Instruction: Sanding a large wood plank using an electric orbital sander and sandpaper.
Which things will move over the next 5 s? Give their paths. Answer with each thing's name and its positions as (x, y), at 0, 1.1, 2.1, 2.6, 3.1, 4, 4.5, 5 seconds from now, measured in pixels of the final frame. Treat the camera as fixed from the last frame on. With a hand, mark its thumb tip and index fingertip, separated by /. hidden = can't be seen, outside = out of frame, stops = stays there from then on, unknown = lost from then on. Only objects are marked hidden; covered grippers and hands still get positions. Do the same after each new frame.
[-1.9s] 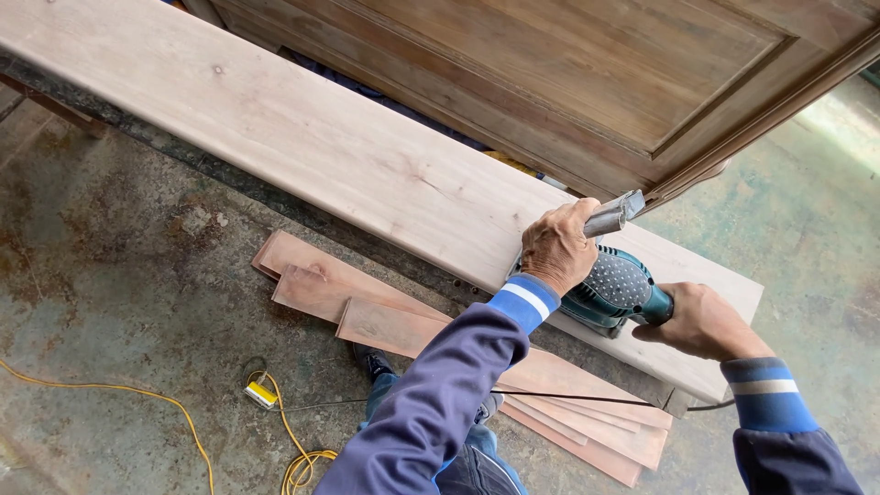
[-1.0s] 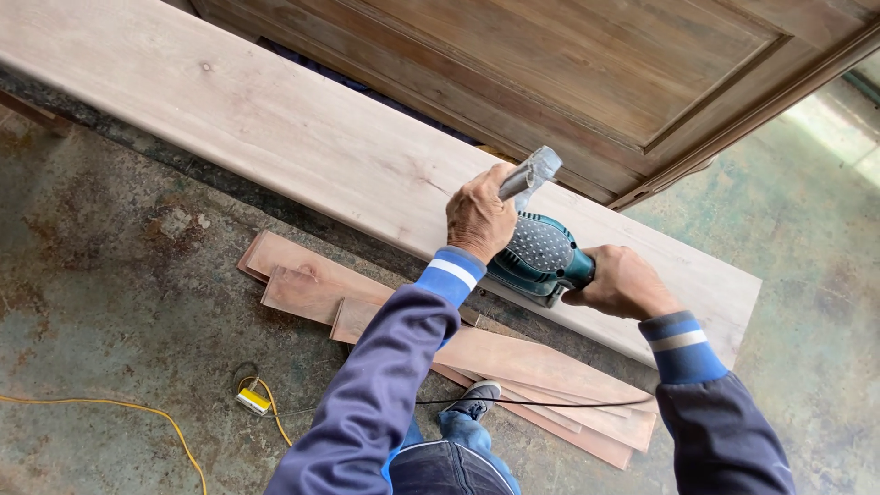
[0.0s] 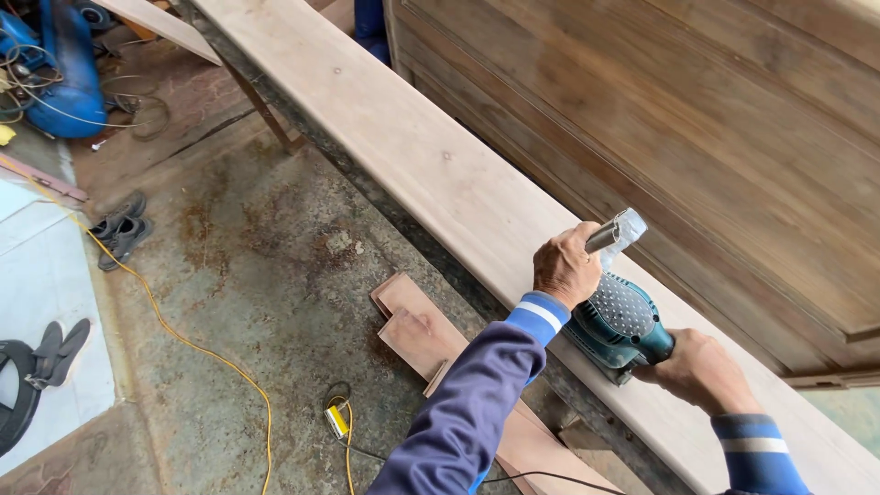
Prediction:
teal electric orbital sander: (616, 316) (546, 273) outside outside outside (831, 487) (769, 429) (723, 346)
folded gray sandpaper sheet: (616, 234) (521, 202) outside outside outside (875, 420) (804, 353) (749, 264)
left hand: (593, 242)/(597, 229) (510, 205)/(507, 212) outside outside outside (830, 422)/(850, 393) (761, 358)/(779, 332) (714, 276)/(726, 249)
right hand: (635, 372)/(653, 365) (573, 324)/(592, 318) outside outside outside outside outside/(812, 488) (756, 420)/(777, 399)

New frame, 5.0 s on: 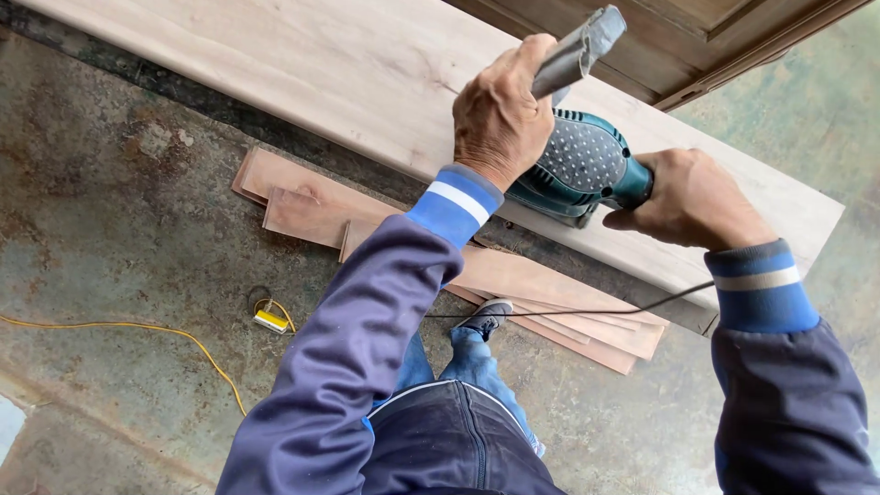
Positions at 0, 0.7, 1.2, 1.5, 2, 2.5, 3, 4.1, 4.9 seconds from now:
teal electric orbital sander: (571, 162) (469, 138) (469, 148) (724, 235) (822, 270) (801, 245) (791, 236) (816, 298) (829, 308)
folded gray sandpaper sheet: (577, 52) (458, 30) (430, 51) (727, 133) (843, 182) (856, 192) (833, 187) (875, 225) outside
left hand: (546, 81)/(550, 42) (433, 42)/(438, 24) (425, 62)/(427, 60) (712, 138)/(713, 157) (820, 185)/(814, 186) (812, 193)/(845, 172) (784, 192)/(829, 161) (835, 229)/(849, 218) outside
right hand: (610, 223)/(624, 192) (518, 193)/(521, 164) (549, 202)/(542, 185) (755, 303)/(763, 277) (832, 326)/(845, 301) (814, 295)/(820, 265) (803, 286)/(805, 249) (818, 352)/(832, 330) (792, 354)/(804, 363)

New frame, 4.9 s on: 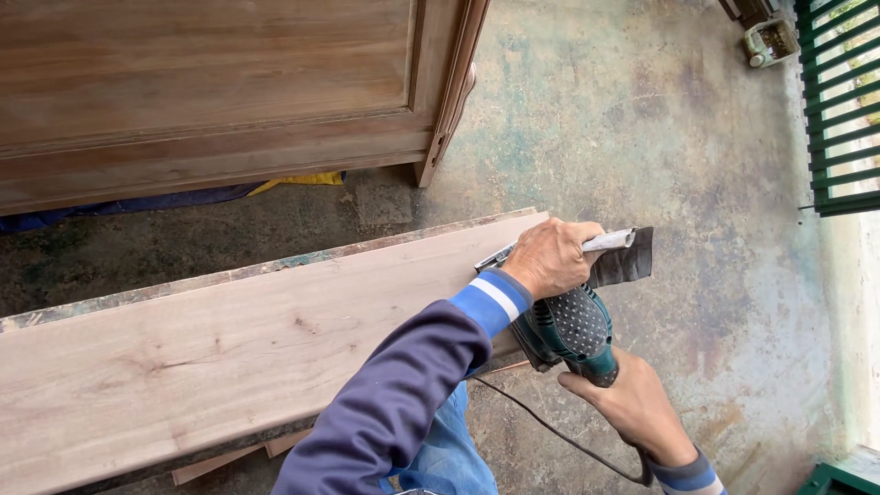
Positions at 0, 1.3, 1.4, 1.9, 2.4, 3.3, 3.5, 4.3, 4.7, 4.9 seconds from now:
teal electric orbital sander: (567, 319) (558, 271) (555, 264) (540, 298) (452, 299) (570, 279) (560, 267) (392, 279) (453, 271) (507, 261)
folded gray sandpaper sheet: (617, 253) (549, 219) (547, 211) (525, 252) (428, 250) (555, 225) (538, 211) (354, 225) (425, 216) (484, 207)
left hand: (593, 248)/(601, 241) (525, 239)/(531, 213) (522, 236)/(527, 207) (501, 269)/(504, 244) (407, 266)/(411, 245) (531, 245)/(530, 220) (519, 236)/(516, 210) (340, 242)/(332, 228) (407, 232)/(406, 214) (461, 224)/(461, 203)
right hand: (563, 376)/(583, 369) (597, 298)/(586, 259) (596, 292)/(585, 255) (580, 318)/(568, 282) (511, 315)/(504, 288) (610, 307)/(616, 281) (603, 293)/(608, 267) (463, 289)/(446, 260) (517, 287)/(495, 256) (561, 284)/(544, 254)

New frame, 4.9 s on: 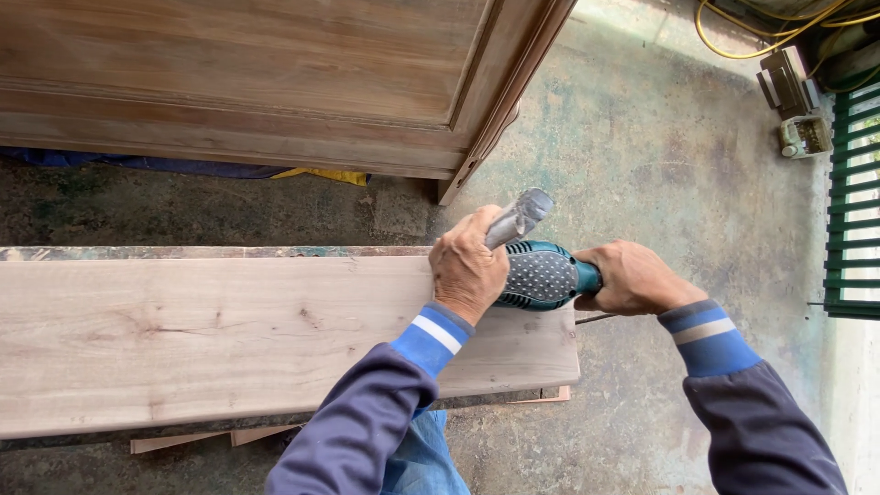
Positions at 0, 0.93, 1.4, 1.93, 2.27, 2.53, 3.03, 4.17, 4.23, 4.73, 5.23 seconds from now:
teal electric orbital sander: (531, 275) (490, 293) (424, 310) (546, 322) (588, 331) (591, 330) (569, 315) (423, 331) (440, 332) (587, 346) (586, 310)
folded gray sandpaper sheet: (518, 219) (472, 234) (401, 255) (535, 271) (580, 284) (584, 282) (563, 263) (397, 283) (416, 283) (581, 305) (577, 262)
left hand: (493, 231)/(497, 210) (448, 250)/(453, 232) (383, 272)/(384, 251) (513, 289)/(517, 262) (555, 303)/(560, 275) (560, 302)/(564, 272) (538, 287)/(539, 252) (378, 299)/(377, 278) (396, 301)/(397, 281) (558, 323)/(560, 289) (553, 281)/(559, 250)
right hand: (579, 307)/(567, 275) (532, 323)/(530, 290) (488, 334)/(481, 305) (583, 350)/(578, 308) (625, 359)/(613, 315) (630, 357)/(619, 313) (607, 340)/(598, 298) (485, 350)/(481, 322) (500, 351)/(496, 324) (625, 366)/(616, 330) (621, 337)/(609, 297)

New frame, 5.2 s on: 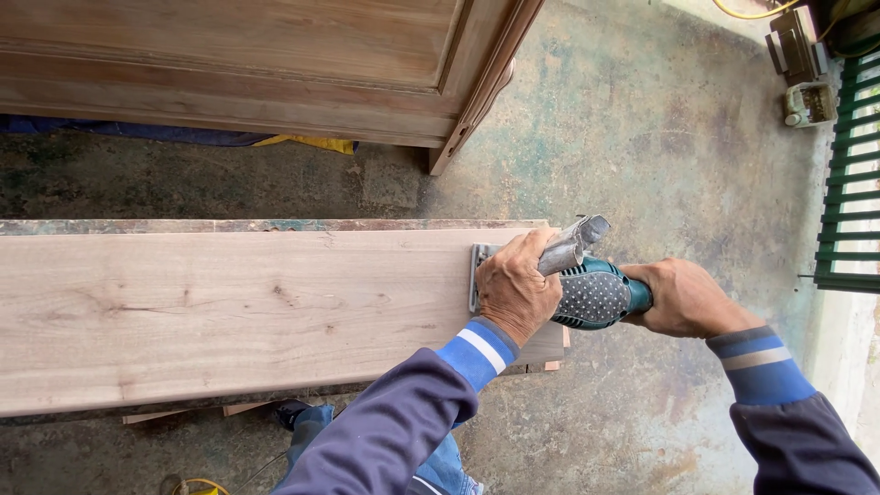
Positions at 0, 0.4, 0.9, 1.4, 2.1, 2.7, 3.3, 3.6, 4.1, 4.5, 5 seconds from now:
teal electric orbital sander: (582, 293) (574, 284) (568, 285) (564, 291) (564, 285) (566, 296) (489, 291) (415, 309) (579, 327) (546, 299) (415, 278)
folded gray sandpaper sheet: (572, 243) (565, 233) (562, 236) (555, 234) (561, 231) (560, 246) (473, 234) (382, 257) (566, 277) (526, 247) (381, 218)
left hand: (547, 263)/(553, 231) (538, 254)/(545, 224) (534, 256)/(540, 222) (537, 249)/(541, 227) (537, 246)/(542, 222) (533, 263)/(540, 232) (452, 241)/(454, 237) (372, 262)/(372, 260) (537, 291)/(543, 269) (508, 267)/(508, 248) (362, 233)/(363, 230)
right hand: (617, 319)/(605, 278) (610, 311)/(600, 270) (609, 308)/(600, 270) (600, 321)/(596, 279) (602, 315)/(595, 273) (603, 320)/(596, 281) (546, 318)/(540, 289) (495, 320)/(485, 296) (611, 350)/(612, 316) (587, 330)/(597, 301) (474, 299)/(468, 270)

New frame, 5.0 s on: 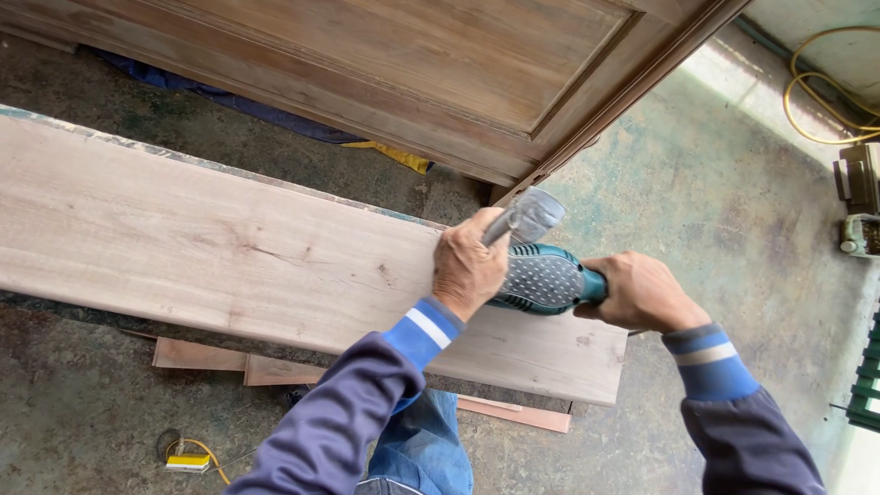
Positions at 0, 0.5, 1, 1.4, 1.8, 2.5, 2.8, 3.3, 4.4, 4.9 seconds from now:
teal electric orbital sander: (533, 278) (486, 258) (656, 320) (656, 367) (559, 353) (278, 312) (190, 316) (365, 337) (685, 402) (564, 398)
folded gray sandpaper sheet: (524, 217) (473, 187) (668, 256) (684, 303) (585, 285) (248, 229) (149, 232) (363, 257) (735, 348) (571, 341)
left hand: (504, 225)/(504, 223) (458, 190)/(456, 200) (643, 262)/(647, 250) (659, 312)/(661, 298) (564, 285)/(565, 275) (226, 237)/(232, 241) (130, 236)/(137, 241) (344, 257)/(346, 264) (699, 350)/(709, 337) (543, 357)/(549, 334)
right hand: (580, 311)/(577, 284) (542, 295)/(542, 267) (679, 367)/(695, 350) (670, 419)/(691, 406) (566, 403)/(591, 395) (320, 354)/(342, 330) (272, 355)/(280, 339) (400, 391)/(409, 356) (683, 459)/(708, 459) (586, 443)/(614, 430)

